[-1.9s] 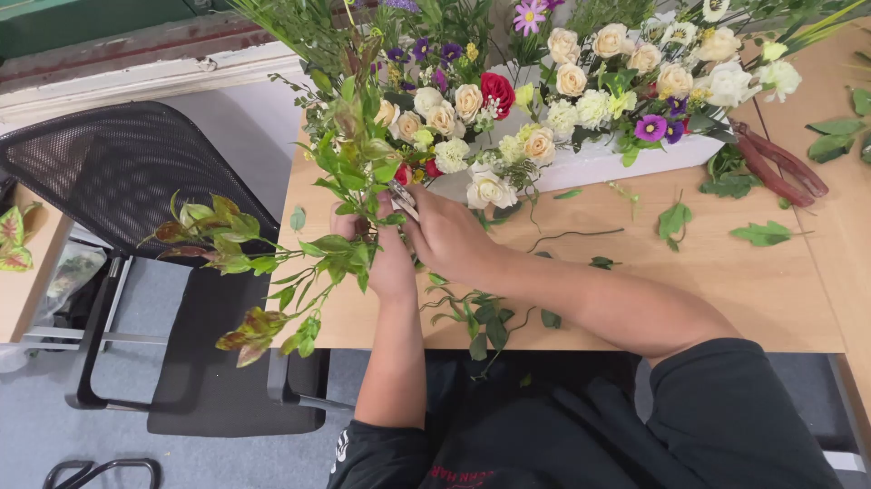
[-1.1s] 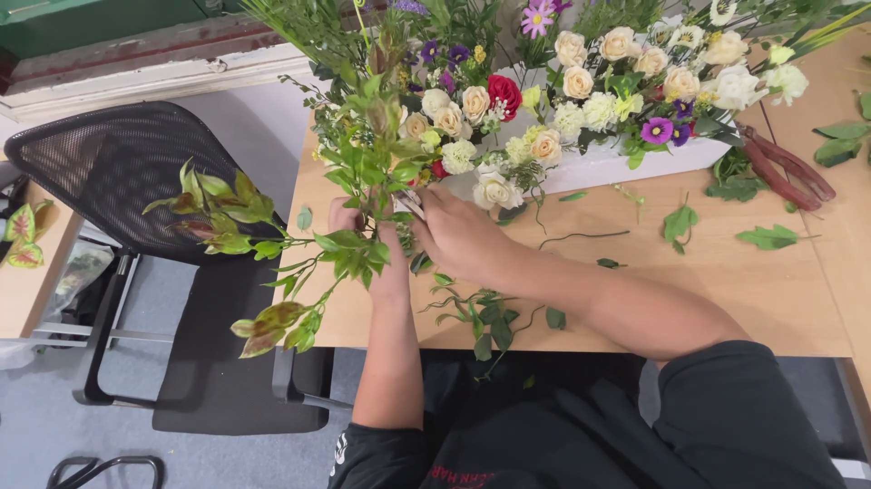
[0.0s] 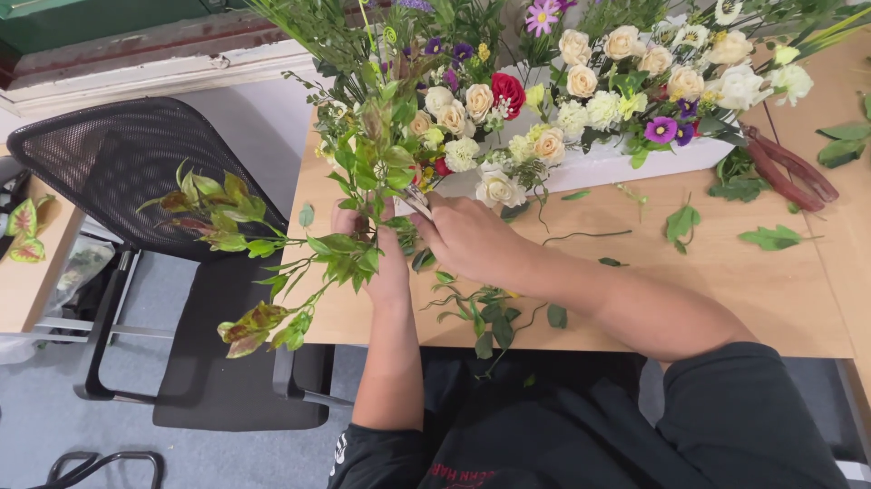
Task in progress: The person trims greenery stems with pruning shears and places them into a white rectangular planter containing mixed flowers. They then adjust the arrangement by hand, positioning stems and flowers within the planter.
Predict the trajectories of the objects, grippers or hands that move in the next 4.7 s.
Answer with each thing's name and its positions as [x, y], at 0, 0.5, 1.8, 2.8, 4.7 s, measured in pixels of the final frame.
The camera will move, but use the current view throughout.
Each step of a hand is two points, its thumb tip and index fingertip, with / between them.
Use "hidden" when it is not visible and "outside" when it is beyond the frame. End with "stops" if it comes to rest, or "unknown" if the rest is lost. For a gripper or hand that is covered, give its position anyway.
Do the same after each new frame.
yellow-handled pruning shears: [421, 208] [420, 206] [417, 209] [420, 211] [475, 161]
leafy green branch with reddish tips: [343, 217] [342, 217] [347, 221] [350, 222] [362, 186]
left hand: [389, 197]/[378, 210] [389, 198]/[381, 204] [383, 207]/[379, 213] [385, 202]/[382, 213] [397, 186]/[396, 191]
right hand: [410, 218]/[427, 221] [407, 213]/[420, 208] [410, 222]/[419, 214] [411, 225]/[421, 216] [451, 177]/[437, 180]

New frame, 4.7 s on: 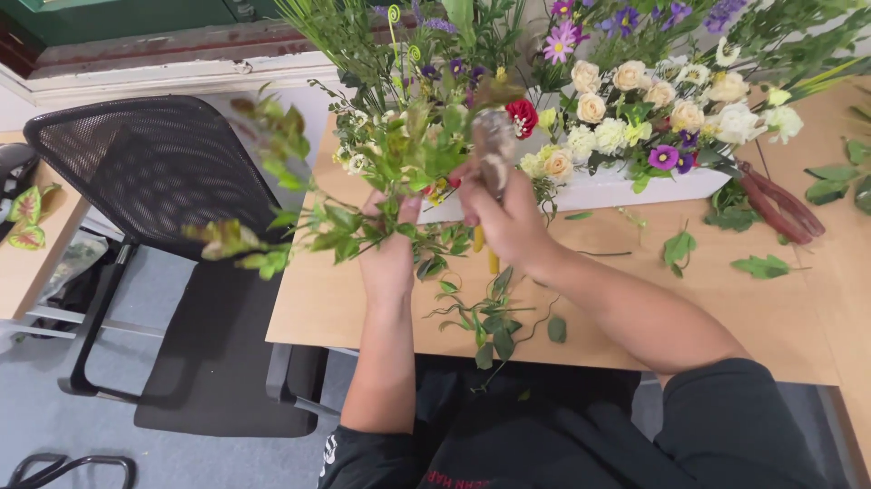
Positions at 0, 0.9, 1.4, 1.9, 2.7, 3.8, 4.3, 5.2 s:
yellow-handled pruning shears: [491, 174] [515, 158] [516, 169] [511, 162] [532, 151] [518, 174] [523, 166] [533, 148]
leafy green branch with reddish tips: [381, 190] [414, 164] [412, 163] [392, 170] [451, 191] [456, 186] [423, 189] [423, 158]
left hand: [414, 192]/[413, 198] [446, 192]/[454, 178] [443, 189]/[453, 178] [442, 189]/[444, 176] [432, 220]/[449, 160] [436, 206]/[435, 198] [421, 207]/[427, 187] [427, 198]/[427, 195]
right hand: [468, 187]/[455, 189] [478, 167]/[474, 163] [475, 176]/[467, 173] [488, 185]/[476, 181] [491, 193]/[483, 165] [465, 201]/[478, 179] [475, 187]/[485, 177] [492, 152]/[499, 141]

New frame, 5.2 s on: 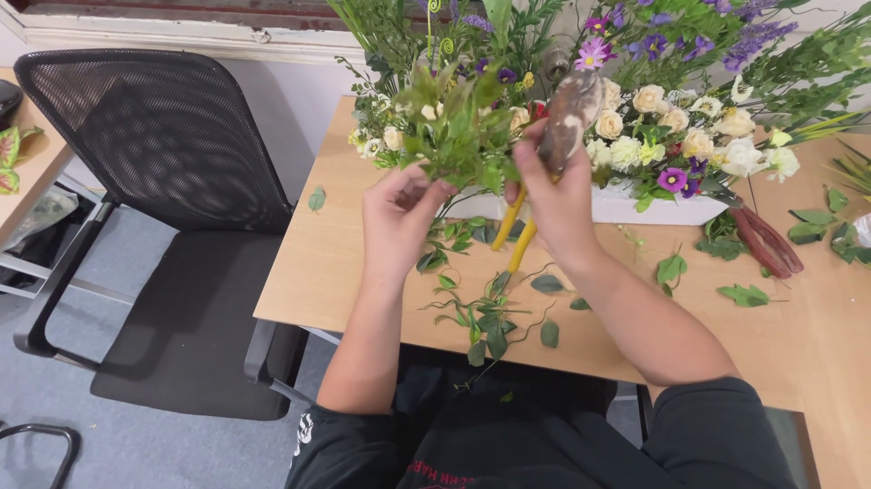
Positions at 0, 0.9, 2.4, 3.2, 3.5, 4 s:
yellow-handled pruning shears: [555, 147] [437, 226] [446, 212] [449, 213] [450, 213] [507, 180]
leafy green branch with reddish tips: [449, 143] [413, 147] [445, 149] [443, 150] [443, 153] [314, 115]
left hand: [447, 183]/[449, 179] [391, 185]/[397, 169] [419, 189]/[414, 172] [424, 186]/[414, 178] [420, 185]/[406, 182] [329, 154]/[295, 151]
right hand: [516, 146]/[524, 137] [425, 234]/[431, 244] [433, 215]/[439, 228] [432, 214]/[438, 225] [436, 211]/[438, 231] [493, 183]/[473, 191]

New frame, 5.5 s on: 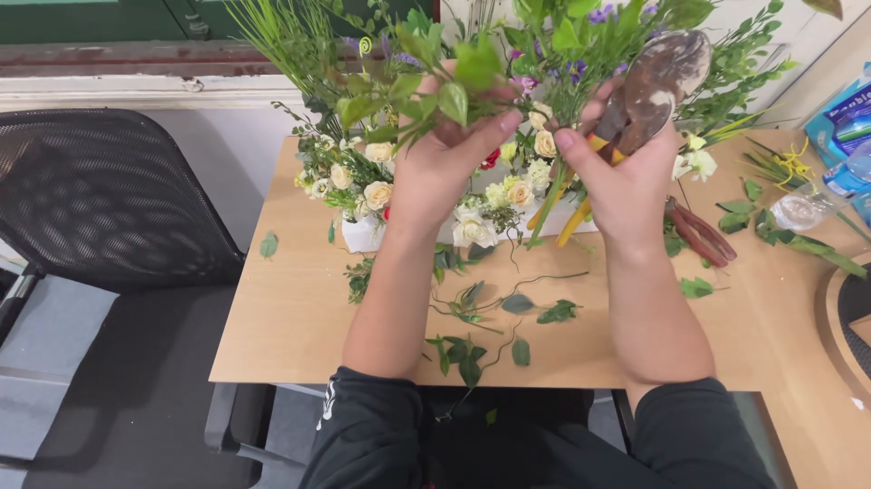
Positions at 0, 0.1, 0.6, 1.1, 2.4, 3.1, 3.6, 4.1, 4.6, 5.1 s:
yellow-handled pruning shears: [629, 125] [630, 123] [647, 121] [627, 127] [594, 134] [563, 148] [533, 160] [446, 202] [420, 227] [422, 226]
leafy green branch with reddish tips: [544, 75] [545, 70] [555, 67] [551, 66] [537, 67] [537, 64] [499, 66] [395, 128] [385, 142] [392, 143]
left hand: [514, 120]/[489, 82] [513, 119]/[493, 79] [490, 105]/[468, 91] [493, 109]/[468, 86] [515, 110]/[507, 99] [519, 114]/[520, 108] [502, 128]/[505, 127] [388, 144]/[390, 153] [387, 162]/[390, 173] [390, 187]/[392, 190]
right hand: [564, 128]/[596, 95] [566, 127]/[599, 93] [579, 120]/[618, 90] [569, 123]/[600, 90] [552, 131]/[563, 116] [524, 148]/[524, 130] [499, 172]/[501, 169] [430, 200]/[419, 198] [409, 238]/[411, 239] [413, 235]/[411, 215]

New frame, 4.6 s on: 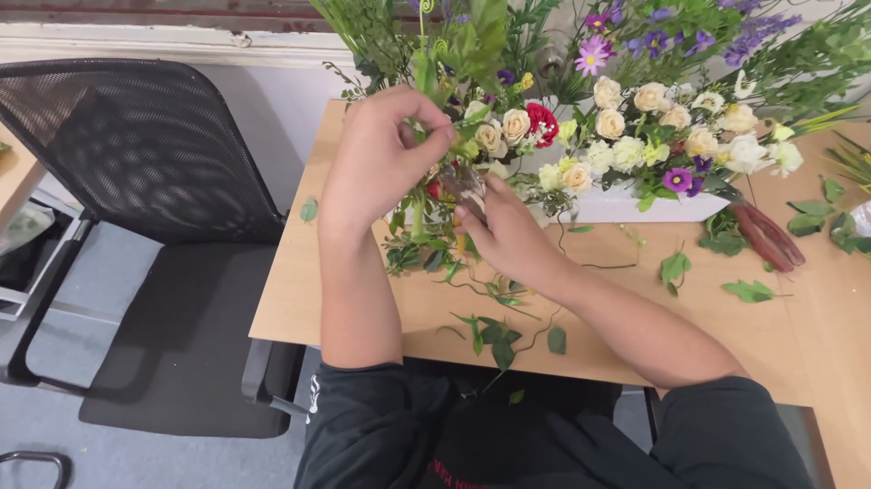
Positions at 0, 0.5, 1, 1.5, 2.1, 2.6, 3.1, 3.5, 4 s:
left hand: [447, 130]/[449, 142] [444, 156]/[445, 161] [450, 154]/[454, 161] [450, 152]/[453, 164] [449, 153]/[452, 162] stops
right hand: [457, 211]/[457, 212] [462, 209]/[460, 188] [463, 196]/[461, 205] [464, 201]/[466, 209] [463, 200]/[462, 207] stops

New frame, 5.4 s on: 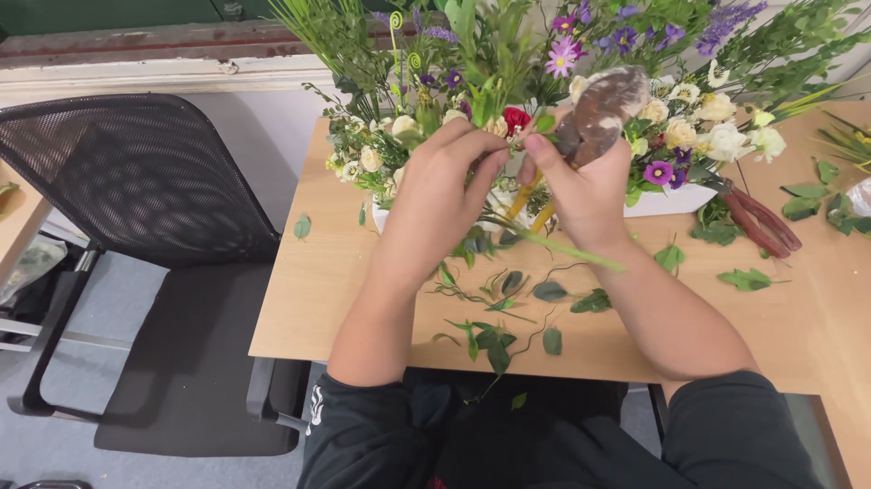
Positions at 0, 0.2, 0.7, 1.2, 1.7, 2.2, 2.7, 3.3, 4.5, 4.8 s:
yellow-handled pruning shears: [578, 139] [595, 141] [572, 137] [462, 201] [451, 203] stops
leafy green branch with reddish tips: [493, 120] [498, 117] [485, 101] [425, 107] [414, 124] [426, 129] [429, 126] stops
left hand: [501, 154]/[507, 155] [514, 151]/[524, 152] [487, 135]/[504, 133] [434, 142]/[441, 141] [412, 172]/[418, 179] [424, 177]/[428, 182] stops
right hand: [532, 132]/[530, 137] [548, 131]/[549, 138] [542, 133]/[525, 133] [456, 194]/[443, 184] [430, 213]/[434, 208] [426, 213]/[444, 203] [436, 207]/[449, 205] [435, 204]/[446, 207] [439, 205]/[451, 216] [439, 205]/[450, 215]

